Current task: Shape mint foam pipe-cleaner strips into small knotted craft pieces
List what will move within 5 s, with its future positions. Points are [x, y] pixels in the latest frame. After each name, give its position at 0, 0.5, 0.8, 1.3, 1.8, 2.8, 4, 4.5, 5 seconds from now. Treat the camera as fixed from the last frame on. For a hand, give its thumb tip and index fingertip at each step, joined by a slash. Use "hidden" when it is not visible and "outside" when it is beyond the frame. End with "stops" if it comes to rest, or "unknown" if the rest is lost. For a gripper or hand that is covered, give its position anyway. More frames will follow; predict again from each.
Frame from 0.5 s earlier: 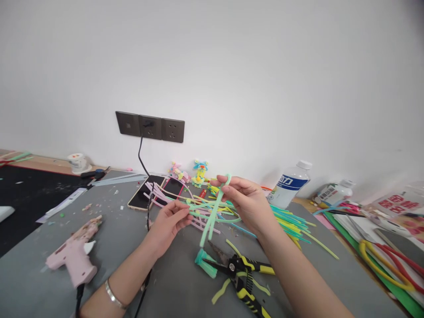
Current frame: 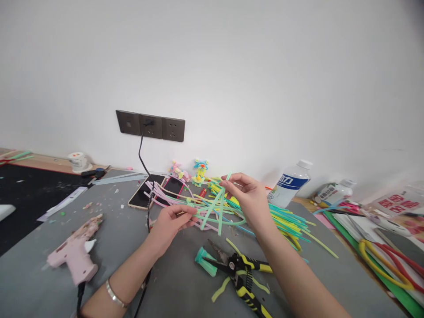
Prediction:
mint green pipe cleaner: [211, 213] [210, 213] [208, 208] [205, 197] [205, 193] [207, 190] [210, 195] [212, 199] [204, 211]
mint green pipe cleaner: [219, 200] [212, 194] [210, 190] [209, 192] [209, 188] [209, 187] [211, 188] [213, 197] [206, 209]
left hand: [197, 213]/[196, 213] [195, 206]/[198, 211] [189, 201]/[191, 207] [188, 201]/[190, 203] [187, 202]/[186, 199] [186, 202]/[184, 197] [192, 208]/[188, 202] [196, 216]/[192, 211] [192, 209]/[205, 218]
right hand: [220, 181]/[227, 185] [221, 180]/[228, 186] [220, 181]/[226, 185] [219, 181]/[225, 187] [216, 183]/[221, 188] [210, 187]/[221, 195] [230, 176]/[225, 184] [230, 178]/[228, 180] [221, 188]/[221, 191]

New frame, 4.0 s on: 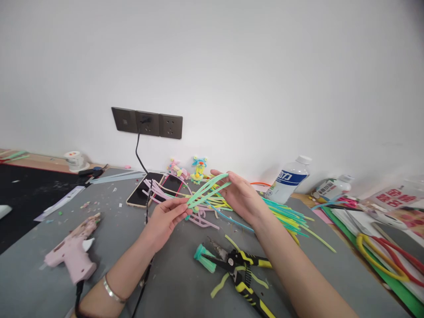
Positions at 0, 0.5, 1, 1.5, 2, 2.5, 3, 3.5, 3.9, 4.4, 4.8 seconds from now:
mint green pipe cleaner: [208, 192] [210, 196] [203, 208] [193, 213] [192, 213] [191, 211] [186, 200] stops
mint green pipe cleaner: [209, 185] [211, 194] [204, 206] [195, 211] [196, 218] [194, 213] [188, 198] stops
left hand: [190, 205]/[187, 200] [194, 214]/[190, 208] [190, 207]/[204, 216] [195, 217]/[199, 233] [196, 209]/[199, 222] [196, 210]/[191, 230] [191, 200]/[182, 218] stops
right hand: [229, 173]/[224, 181] [229, 175]/[227, 177] [219, 185]/[220, 188] [202, 196]/[202, 201] [197, 199]/[199, 206] [198, 196]/[200, 202] [244, 189]/[241, 191] [243, 196]/[241, 192] [243, 193]/[240, 194] [244, 195]/[241, 193] [248, 194]/[241, 191]

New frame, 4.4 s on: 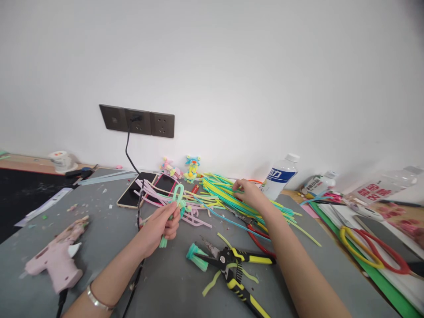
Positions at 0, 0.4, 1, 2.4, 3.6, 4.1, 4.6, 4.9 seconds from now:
mint green pipe cleaner: [178, 198] [177, 198] [177, 198] [181, 211] [155, 190] [153, 191] [179, 207] [183, 210]
mint green pipe cleaner: [179, 197] [179, 197] [178, 197] [183, 211] [156, 190] [155, 191] [181, 207] [185, 210]
mint green pipe cleaner: hidden [248, 194] [266, 173] [211, 207] [188, 185] [194, 182] [196, 196] [196, 199]
right hand: [237, 193]/[233, 191] [240, 192]/[234, 190] [255, 173]/[252, 174] [223, 195]/[219, 200] [213, 191]/[212, 208] [208, 206]/[210, 220] [193, 204]/[199, 213] [188, 204]/[194, 209]

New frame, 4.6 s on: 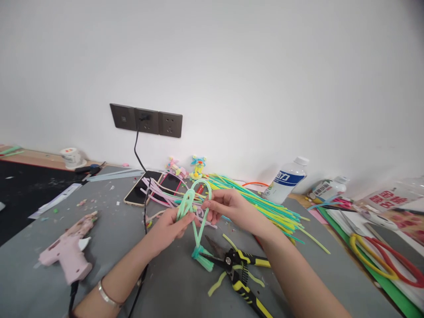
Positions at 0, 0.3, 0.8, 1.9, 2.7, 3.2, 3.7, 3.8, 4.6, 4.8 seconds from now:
mint green pipe cleaner: [185, 206] [189, 209] [192, 213] [192, 216] [191, 219] [189, 211] [186, 218] [186, 218] [188, 220] [189, 218]
mint green pipe cleaner: [187, 206] [191, 209] [193, 213] [193, 216] [193, 219] [192, 211] [188, 215] stops
mint green pipe cleaner: [203, 196] [203, 199] [204, 205] [204, 207] [206, 208] [209, 212] [192, 233] [192, 234] [195, 233] [199, 227]
left hand: [194, 212]/[194, 226] [197, 216]/[192, 229] [201, 221]/[197, 240] [201, 224]/[192, 248] [203, 227]/[190, 248] [199, 216]/[194, 236] [202, 217]/[201, 242] [202, 219]/[202, 245] [204, 226]/[200, 245] [203, 221]/[197, 240]
right hand: [202, 204]/[206, 213] [196, 203]/[201, 208] [193, 215]/[196, 217] [196, 205]/[200, 213] [201, 206]/[205, 206] [206, 207]/[210, 213] [190, 238]/[187, 242] [190, 238]/[187, 242] [194, 234]/[189, 236] [195, 231]/[190, 230]

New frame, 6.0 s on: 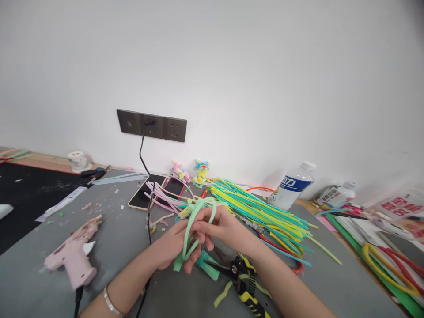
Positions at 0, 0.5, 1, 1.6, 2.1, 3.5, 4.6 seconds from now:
mint green pipe cleaner: [189, 223] [182, 203] [186, 207] [188, 213] [190, 216] [195, 220] [197, 223]
mint green pipe cleaner: [189, 223] [184, 203] [187, 207] [190, 213] [192, 216] [197, 220] [198, 223]
mint green pipe cleaner: [201, 214] [219, 196] [207, 185] [203, 208] [202, 218] [201, 224] [200, 223]
left hand: [205, 221]/[202, 240] [193, 205]/[189, 222] [201, 213]/[199, 228] [205, 225]/[194, 236] [208, 232]/[197, 240] [201, 220]/[196, 245] [210, 237]/[190, 250]
right hand: [192, 227]/[193, 233] [228, 193]/[227, 221] [218, 193]/[213, 204] [200, 213]/[202, 224] [199, 217]/[204, 229] [192, 234]/[193, 235] [203, 223]/[200, 211]

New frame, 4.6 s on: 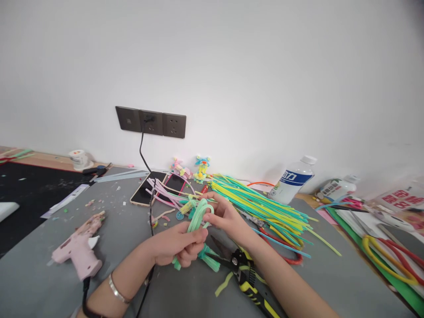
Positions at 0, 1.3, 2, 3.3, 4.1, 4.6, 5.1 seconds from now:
mint green pipe cleaner: [197, 217] [209, 224] [208, 220] [205, 207] [208, 218] [206, 214] [206, 208]
mint green pipe cleaner: [199, 217] [209, 224] [208, 220] [205, 207] [208, 218] [206, 214] [206, 208]
mint green pipe cleaner: [201, 217] [211, 223] [210, 220] [206, 207] [210, 218] [208, 215] [207, 209]
black and yellow pliers: [242, 267] [242, 267] [242, 267] [242, 267] [247, 273] [299, 279] [312, 270]
left hand: [211, 230]/[192, 243] [207, 229]/[200, 245] [205, 225]/[203, 235] [201, 214]/[196, 229] [204, 264]/[204, 241] [208, 241]/[205, 233] [200, 216]/[194, 229]
right hand: [203, 217]/[200, 205] [210, 224]/[205, 225] [214, 214]/[210, 219] [231, 206]/[226, 203] [258, 291]/[254, 247] [287, 282]/[292, 253] [305, 276]/[281, 252]

